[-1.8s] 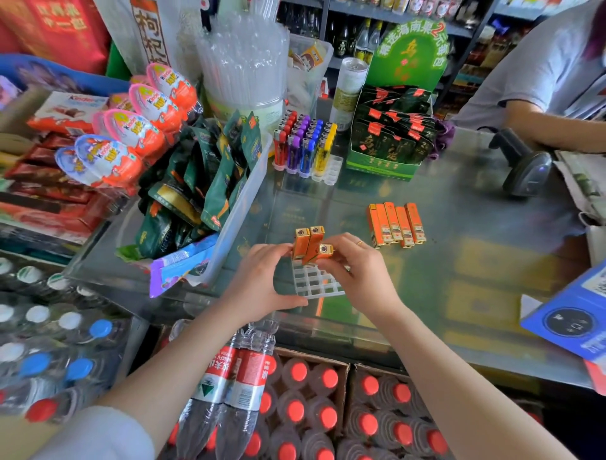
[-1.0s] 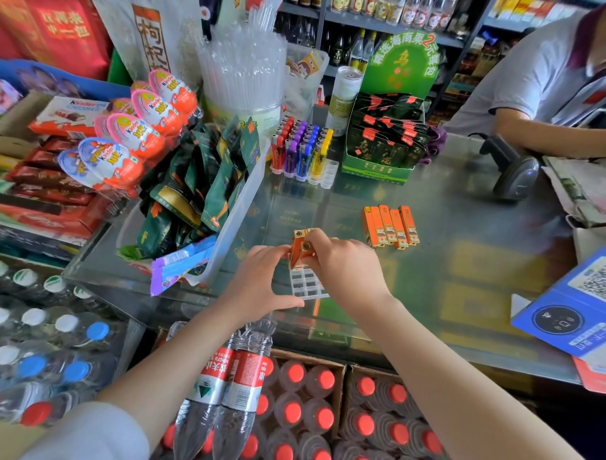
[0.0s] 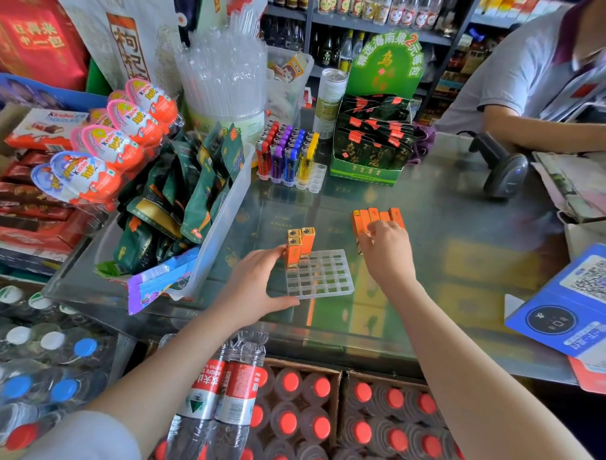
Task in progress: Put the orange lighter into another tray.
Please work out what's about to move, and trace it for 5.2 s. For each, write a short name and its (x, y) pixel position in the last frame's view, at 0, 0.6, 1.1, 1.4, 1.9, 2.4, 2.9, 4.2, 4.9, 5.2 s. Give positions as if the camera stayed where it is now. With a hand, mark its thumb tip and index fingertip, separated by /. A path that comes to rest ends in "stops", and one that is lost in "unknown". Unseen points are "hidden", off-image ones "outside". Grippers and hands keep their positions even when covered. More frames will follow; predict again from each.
clear plastic grid tray: (319, 274) (310, 279) (305, 283) (307, 283) (305, 282) (304, 283) (312, 278) (333, 282) (317, 289) (315, 287)
orange lighter: (359, 226) (341, 232) (310, 251) (305, 251) (297, 254) (298, 256) (322, 255) stops
orange lighter: (398, 219) (398, 219) (398, 219) (398, 219) (398, 219) (398, 219) (398, 219) (367, 255) (310, 274) (306, 270)
left hand: (302, 298)/(293, 244) (290, 303)/(283, 248) (291, 301)/(285, 250) (290, 303)/(284, 252) (290, 303)/(284, 251) (291, 304)/(284, 251) (292, 301)/(286, 246) (318, 305)/(310, 253) (313, 309)/(302, 259) (311, 309)/(299, 258)
right hand: (365, 231)/(371, 231) (331, 249)/(334, 242) (307, 257)/(313, 244) (304, 259)/(310, 251) (296, 257)/(307, 245) (297, 261)/(303, 251) (345, 246)/(342, 244) (351, 263)/(353, 249) (302, 280)/(323, 281) (310, 271)/(326, 280)

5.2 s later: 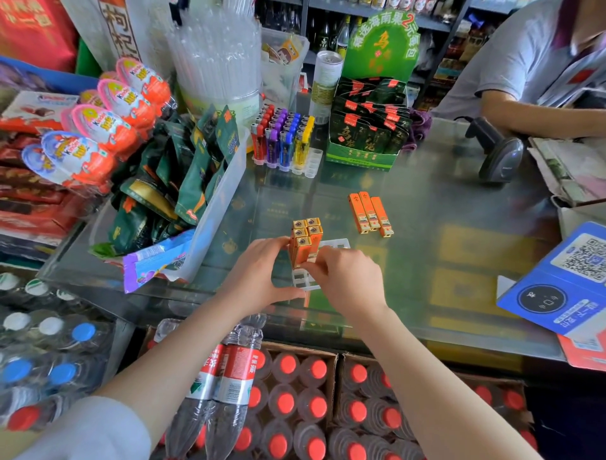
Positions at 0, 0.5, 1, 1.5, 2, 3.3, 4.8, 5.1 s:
clear plastic grid tray: (311, 269) (328, 263) (327, 263) (322, 268) (317, 269) (327, 264) (310, 279) (309, 277)
orange lighter: (382, 216) (383, 215) (367, 217) (341, 240) (322, 242) (320, 246) (311, 248) (311, 248)
orange lighter: (369, 211) (369, 211) (369, 211) (369, 211) (369, 211) (369, 211) (321, 278) (308, 275)
left hand: (307, 291)/(295, 241) (309, 286)/(300, 236) (307, 286)/(299, 235) (310, 288)/(301, 237) (309, 286)/(300, 237) (306, 286)/(300, 235) (302, 300)/(288, 250) (302, 300)/(289, 249)
right hand: (305, 253)/(321, 262) (387, 232)/(391, 217) (371, 237)/(370, 224) (326, 258)/(329, 247) (314, 254)/(319, 251) (323, 253)/(319, 216) (311, 284)/(307, 273) (305, 281)/(309, 261)

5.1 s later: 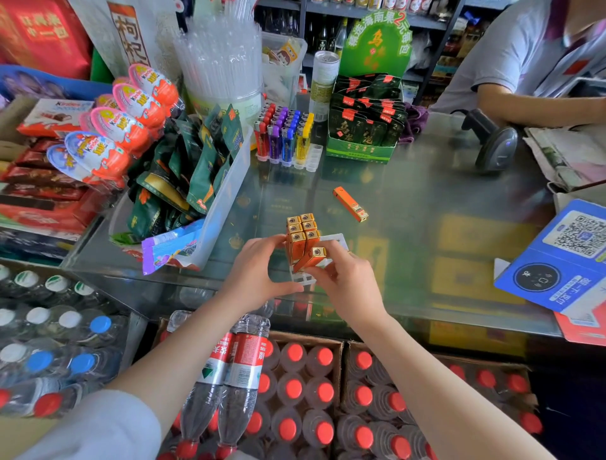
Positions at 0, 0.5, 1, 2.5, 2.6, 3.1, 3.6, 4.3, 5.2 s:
clear plastic grid tray: (312, 263) (311, 263) (315, 260) (320, 252) (319, 252) (314, 255) (312, 254) (316, 243) (287, 177)
orange lighter: (311, 258) (305, 262) (306, 253) (300, 238) stops
orange lighter: (350, 204) (350, 204) (350, 204) (342, 231) (341, 232) (318, 236) (313, 235) (307, 237) (307, 237)
left hand: (306, 284)/(293, 237) (306, 281)/(296, 238) (306, 279)/(295, 237) (307, 270)/(294, 225) (307, 270)/(294, 225) (306, 270)/(294, 224) (306, 268)/(294, 226) (301, 262)/(296, 227) (283, 208)/(279, 185)
right hand: (309, 265)/(312, 246) (300, 265)/(301, 253) (302, 255)/(317, 244) (332, 240)/(334, 226) (330, 241)/(335, 231) (307, 245)/(322, 235) (305, 242)/(322, 235) (334, 264)/(336, 247) (294, 191)/(307, 187)

